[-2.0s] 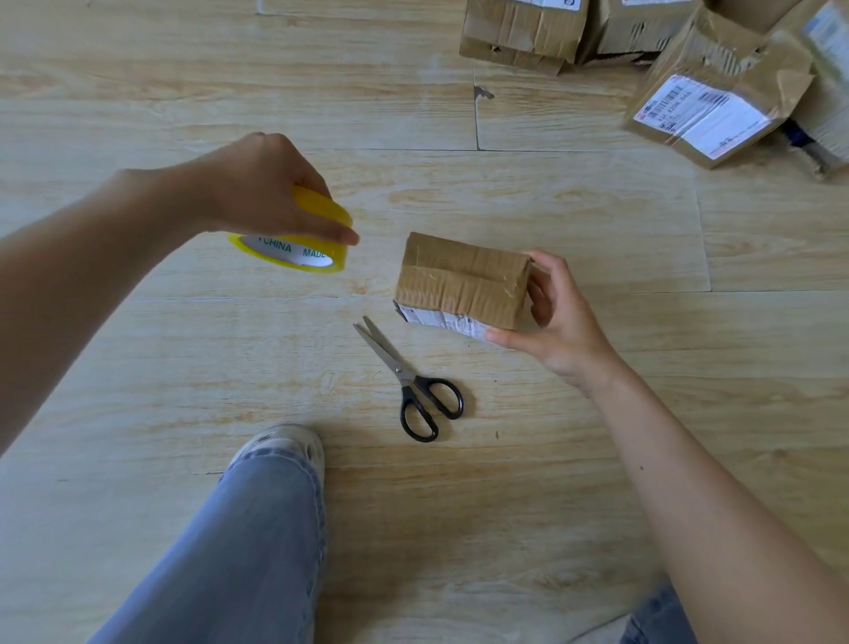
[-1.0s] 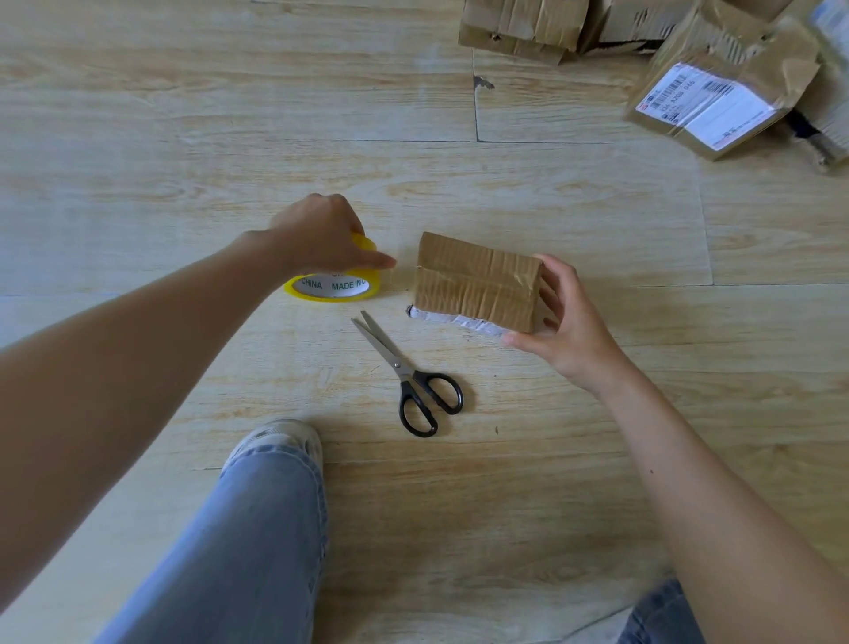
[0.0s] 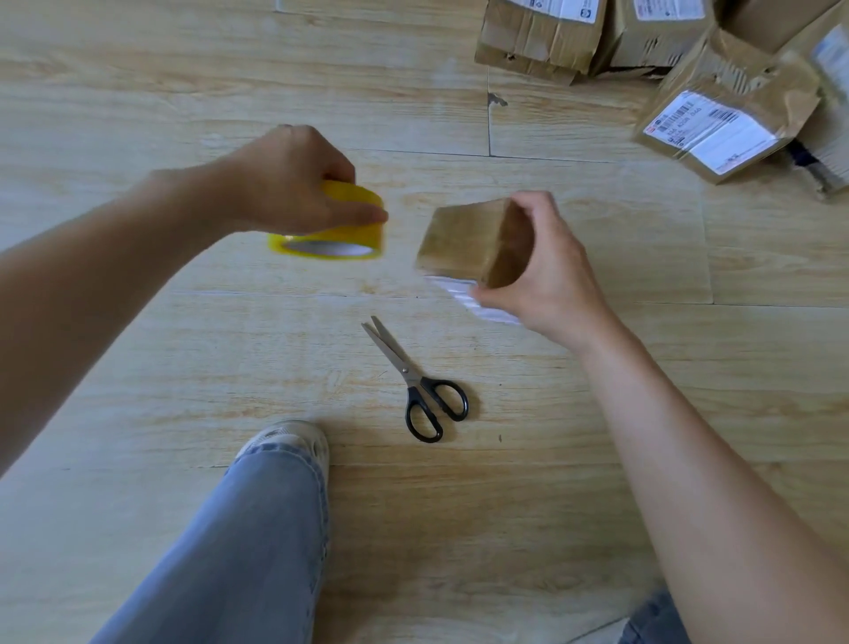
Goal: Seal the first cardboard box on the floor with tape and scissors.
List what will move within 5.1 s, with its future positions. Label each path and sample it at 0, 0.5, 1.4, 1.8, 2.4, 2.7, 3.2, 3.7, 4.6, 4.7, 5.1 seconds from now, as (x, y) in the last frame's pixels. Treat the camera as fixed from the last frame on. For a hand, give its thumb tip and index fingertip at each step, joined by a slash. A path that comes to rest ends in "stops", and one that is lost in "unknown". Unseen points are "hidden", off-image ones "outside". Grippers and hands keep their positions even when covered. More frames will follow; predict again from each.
yellow tape roll: (328, 222) (316, 222) (388, 254) (385, 269) (395, 275) (398, 277) (397, 283) (402, 287) (385, 272) (387, 265) (393, 269)
black-handled scissors: (415, 381) (415, 381) (415, 381) (417, 382) (461, 392) (475, 375) (472, 333) (478, 328) (462, 326) stops
small cardboard box: (478, 258) (473, 275) (523, 269) stops
left hand: (380, 208)/(326, 218) (367, 211)/(335, 217) (431, 240)/(413, 239) (424, 253)/(434, 230) (426, 252)/(471, 216) (436, 253)/(481, 217) (440, 261)/(444, 235) (444, 240)/(454, 240) (426, 241)/(441, 240) (427, 240)/(441, 238) (437, 237)/(445, 238)
right hand: (465, 295)/(493, 209) (477, 321)/(508, 230) (511, 318)/(557, 238) (433, 411)/(449, 395) (428, 427)/(472, 420) (453, 395)/(465, 407) (454, 342)/(478, 376) (458, 340)/(480, 377) (438, 340)/(461, 370) stops

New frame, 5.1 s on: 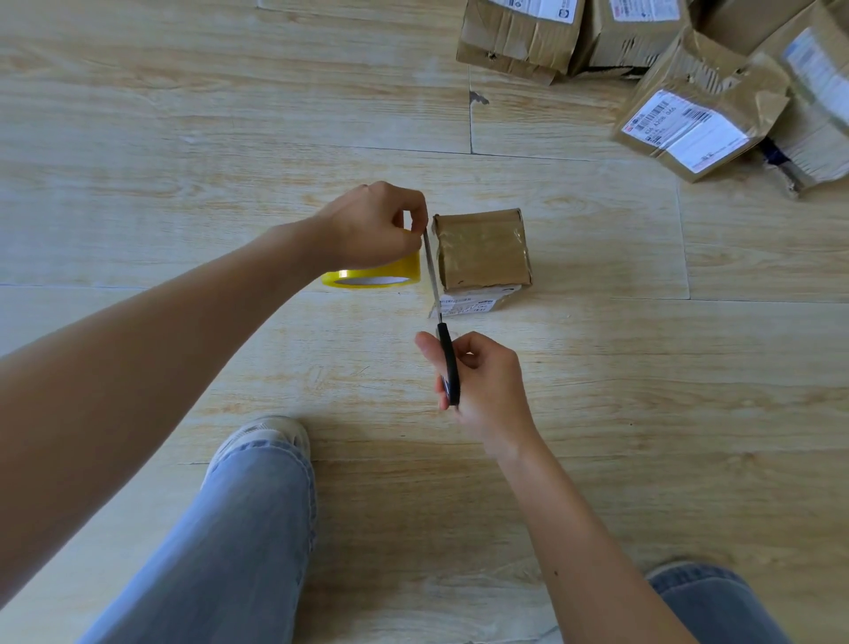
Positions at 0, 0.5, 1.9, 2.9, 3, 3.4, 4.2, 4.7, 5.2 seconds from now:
yellow tape roll: (371, 264) (364, 268) (374, 290) (353, 314) (353, 326) (341, 346) (351, 344) stops
black-handled scissors: (442, 323) (445, 317) (456, 377) (450, 367) stops
small cardboard box: (482, 259) (482, 259) (482, 259) (483, 253) (484, 252) (484, 252) (494, 254) (285, 159) (65, 232)
left hand: (415, 232)/(423, 233) (417, 209)/(406, 241) (401, 291)/(466, 208) (381, 301)/(381, 273) (376, 325)/(383, 291) (425, 324)/(410, 300) (457, 261)/(464, 270) (206, 179)/(217, 137) outside
right hand: (416, 337)/(441, 368) (429, 327)/(440, 363) (456, 395)/(485, 383) (453, 245)/(478, 212) (454, 249)/(476, 216) (448, 242)/(477, 226) (511, 229)/(544, 198) (323, 128)/(353, 139) (88, 231)/(108, 244)

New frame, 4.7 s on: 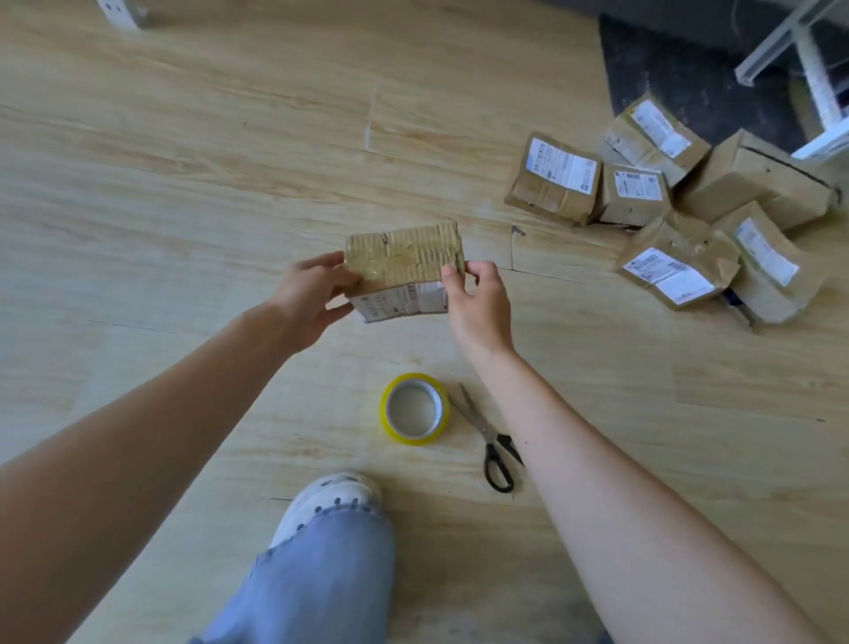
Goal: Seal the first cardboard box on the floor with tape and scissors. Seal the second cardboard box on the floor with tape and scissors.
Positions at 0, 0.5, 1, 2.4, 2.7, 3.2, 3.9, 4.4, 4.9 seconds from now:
small cardboard box: (403, 271) (202, 293) stops
dented cardboard box with holes: (678, 260) (678, 260) (678, 260) (674, 259) (662, 264) (602, 297) (531, 362) (527, 370) (534, 371)
left hand: (357, 281)/(369, 255) (144, 320)/(135, 286) (166, 298)/(135, 253) (661, 234)/(660, 232) (644, 239)/(651, 236) (573, 281)/(568, 272) (489, 352)/(488, 342) (478, 356)/(473, 345) (399, 446)/(404, 427)
right hand: (447, 262)/(457, 267) (246, 301)/(250, 310) (286, 293)/(306, 279) (717, 264)/(714, 263) (711, 271)/(702, 271) (647, 310)/(651, 307) (568, 373)/(575, 368) (570, 384)/(563, 372) (491, 424)/(483, 409)

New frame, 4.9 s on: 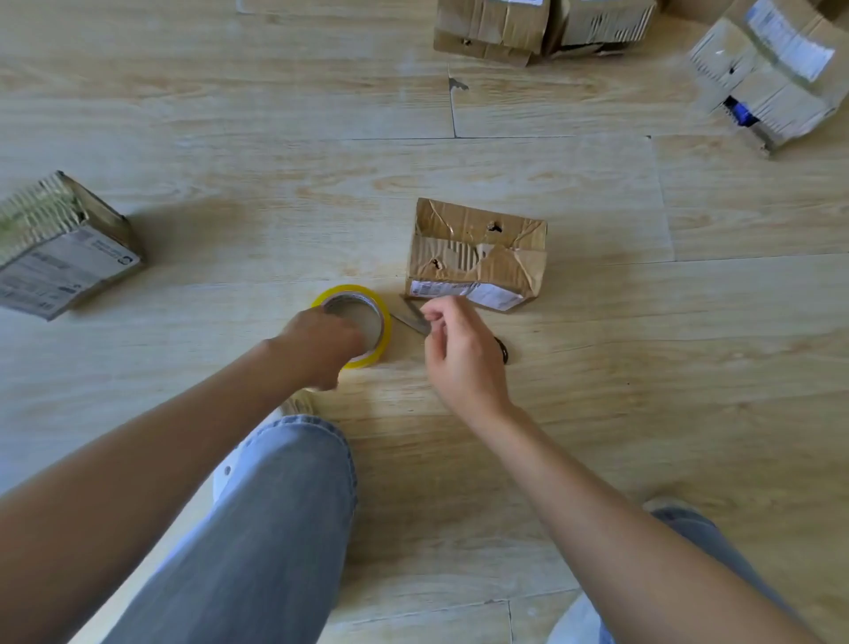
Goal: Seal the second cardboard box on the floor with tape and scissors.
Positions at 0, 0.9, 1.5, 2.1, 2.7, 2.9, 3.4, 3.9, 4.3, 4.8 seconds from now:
yellow tape roll: (350, 327) (351, 281) (345, 256) (347, 261) (357, 285) (335, 265) (313, 264) (325, 228) (320, 232) (324, 244)
left hand: (347, 372)/(352, 350) (359, 311)/(349, 313) (347, 298)/(335, 292) (350, 277)/(331, 283) (379, 279)/(349, 290) (359, 264)/(325, 276) (371, 242)/(322, 258) (382, 212)/(364, 209) (379, 212)/(360, 209) (390, 222)/(360, 226)
right hand: (438, 328)/(427, 312) (387, 285)/(385, 263) (385, 252)/(388, 234) (368, 234)/(371, 239) (399, 234)/(410, 234) (413, 224)/(425, 225) (532, 217)/(539, 216) (588, 230)/(596, 234) (574, 249)/(583, 253) (564, 257)/(566, 261)

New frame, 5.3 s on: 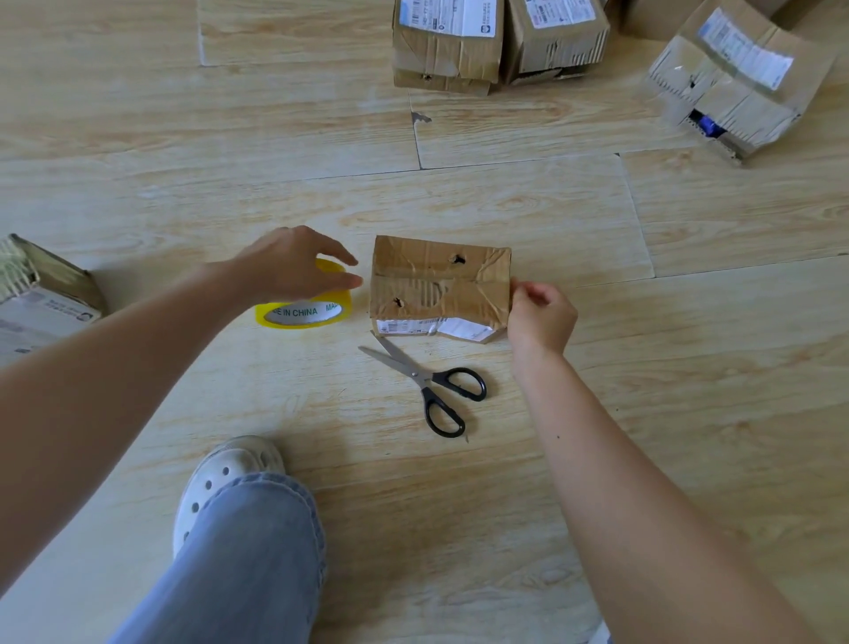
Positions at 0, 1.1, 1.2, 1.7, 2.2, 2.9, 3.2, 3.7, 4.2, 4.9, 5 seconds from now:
yellow tape roll: (304, 296) (313, 310) (312, 311) (318, 322) (299, 313) (297, 309) (303, 313) (311, 317) stops
black-handled scissors: (424, 380) (424, 380) (424, 380) (424, 380) (424, 380) (424, 380) (424, 380) (424, 381) (428, 383) (376, 365) (370, 349)
left hand: (362, 273)/(358, 258) (368, 276)/(354, 276) (369, 276)/(353, 276) (374, 285)/(358, 285) (359, 269)/(344, 278) (348, 263)/(341, 267) (351, 265)/(342, 269) (342, 279)/(353, 280) (344, 290)/(349, 281) (340, 294)/(347, 285) (340, 296)/(346, 287)
right hand: (513, 284)/(513, 284) (553, 284)/(558, 270) (524, 280)/(537, 261) (369, 312)/(388, 254) (376, 329)/(390, 259) (381, 328)/(390, 265) (436, 331)/(443, 269) (451, 410)/(453, 394) (445, 407)/(461, 375) (349, 381)/(370, 409) (342, 361)/(370, 396)

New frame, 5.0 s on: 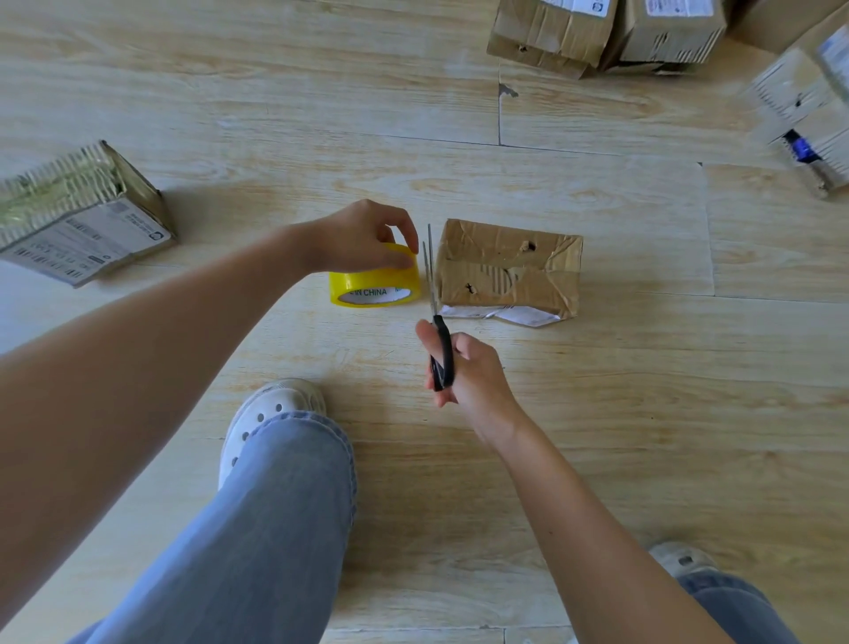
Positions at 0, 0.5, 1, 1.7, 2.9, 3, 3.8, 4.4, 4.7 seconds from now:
yellow tape roll: (375, 276) (346, 258) (353, 263) (340, 265) (372, 247) stops
black-handled scissors: (438, 316) (439, 318) (433, 341) stops
dented cardboard box with holes: (509, 272) (509, 272) (509, 272) (503, 252) (491, 258) stops
left hand: (413, 258)/(420, 251) (388, 250)/(390, 242) (404, 211)/(388, 226) (365, 234)/(376, 230) (409, 224)/(414, 211) (407, 225)/(410, 210) (441, 246)/(410, 217) stops
right hand: (415, 322)/(428, 361) (415, 327)/(440, 360) (437, 355)/(464, 341) (431, 242)/(448, 196) (506, 215)/(553, 213) (510, 217)/(550, 213) (500, 233)/(505, 225) (500, 221)/(510, 220) (508, 214)/(528, 208)

